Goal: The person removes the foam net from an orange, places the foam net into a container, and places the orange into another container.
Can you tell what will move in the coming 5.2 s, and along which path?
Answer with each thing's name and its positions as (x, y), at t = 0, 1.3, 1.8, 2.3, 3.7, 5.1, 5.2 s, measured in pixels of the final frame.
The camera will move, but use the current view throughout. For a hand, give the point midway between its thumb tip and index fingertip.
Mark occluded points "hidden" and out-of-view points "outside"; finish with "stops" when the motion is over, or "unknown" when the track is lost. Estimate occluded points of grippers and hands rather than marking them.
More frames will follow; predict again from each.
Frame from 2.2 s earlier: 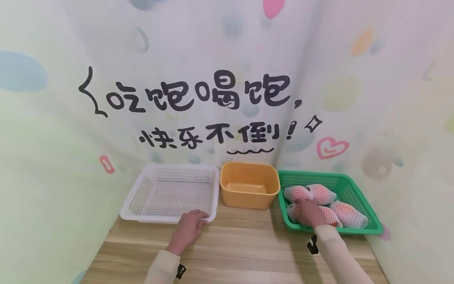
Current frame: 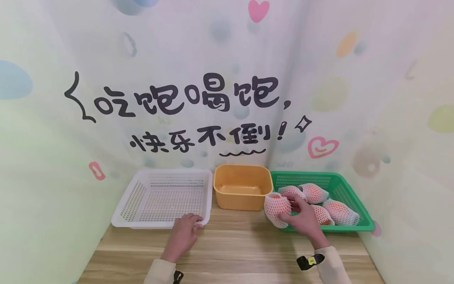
orange: (277, 208) (241, 237) (241, 247) (239, 249) (236, 251) stops
white foam net: (277, 210) (241, 239) (241, 248) (239, 249) (236, 251) stops
left hand: (202, 223) (231, 229) (237, 241) (236, 244) stops
right hand: (278, 203) (244, 235) (240, 243) stops

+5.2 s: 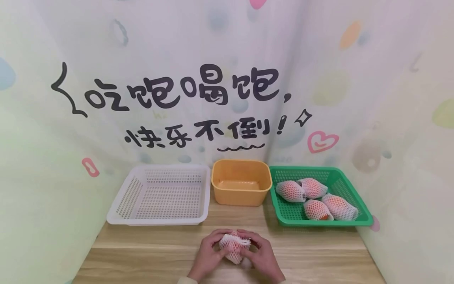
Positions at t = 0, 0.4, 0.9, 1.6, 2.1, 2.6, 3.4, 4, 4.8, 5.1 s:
white foam net: (234, 247) (234, 245) (234, 244) (235, 243) (235, 243) (234, 245) (235, 242) (235, 238) (251, 202) (257, 188)
right hand: (237, 241) (237, 240) (233, 239) (238, 237) (236, 238) (240, 239) (241, 238) (241, 230) (255, 198) (261, 184)

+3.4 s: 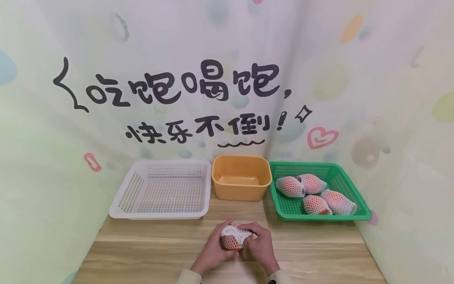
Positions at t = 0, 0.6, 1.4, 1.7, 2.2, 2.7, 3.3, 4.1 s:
white foam net: (235, 237) (235, 232) (251, 198) (257, 183) (263, 169) (264, 166) (258, 174) (249, 178)
right hand: (241, 232) (241, 225) (255, 193) (260, 180) (266, 165) (267, 163) (263, 168) (257, 173)

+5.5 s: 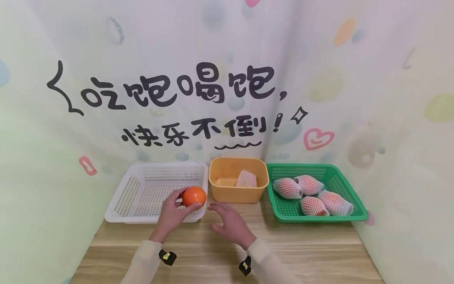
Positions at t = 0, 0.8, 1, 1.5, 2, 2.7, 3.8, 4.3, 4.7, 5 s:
orange: (194, 197) (188, 182) (188, 179) (191, 181) stops
left hand: (195, 195) (188, 179) (190, 177) (192, 180) (195, 181) (192, 173) (197, 180) (200, 196) (204, 210) (203, 210)
right hand: (209, 215) (196, 218) (196, 218) (196, 217) (196, 217) (195, 217) (196, 216) (212, 208) (231, 202) (243, 198)

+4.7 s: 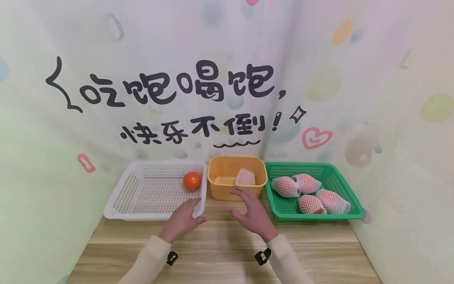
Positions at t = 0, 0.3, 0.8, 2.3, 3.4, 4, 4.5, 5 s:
orange: (286, 186) (286, 186) (286, 186) (283, 185) (283, 187) (283, 183) (277, 185) (261, 198)
white foam net: (286, 186) (286, 186) (286, 186) (283, 185) (283, 187) (283, 184) (277, 186) (261, 198)
right hand: (230, 200) (241, 196) (263, 181) (278, 186) (279, 185) (281, 180) (278, 182) (263, 195)

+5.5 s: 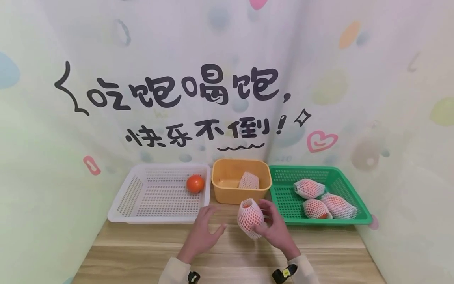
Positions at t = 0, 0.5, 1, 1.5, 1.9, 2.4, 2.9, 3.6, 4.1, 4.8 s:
orange: (250, 218) (240, 231) (240, 237) (240, 240) (238, 243) (239, 239) (237, 243) stops
white foam net: (250, 219) (240, 233) (240, 238) (240, 240) stops
left hand: (224, 217) (233, 228) (237, 234) (236, 236) (234, 235) (234, 231) (236, 237) stops
right hand: (254, 213) (242, 230) (241, 235) (240, 236) (241, 235) (240, 234) (240, 237) stops

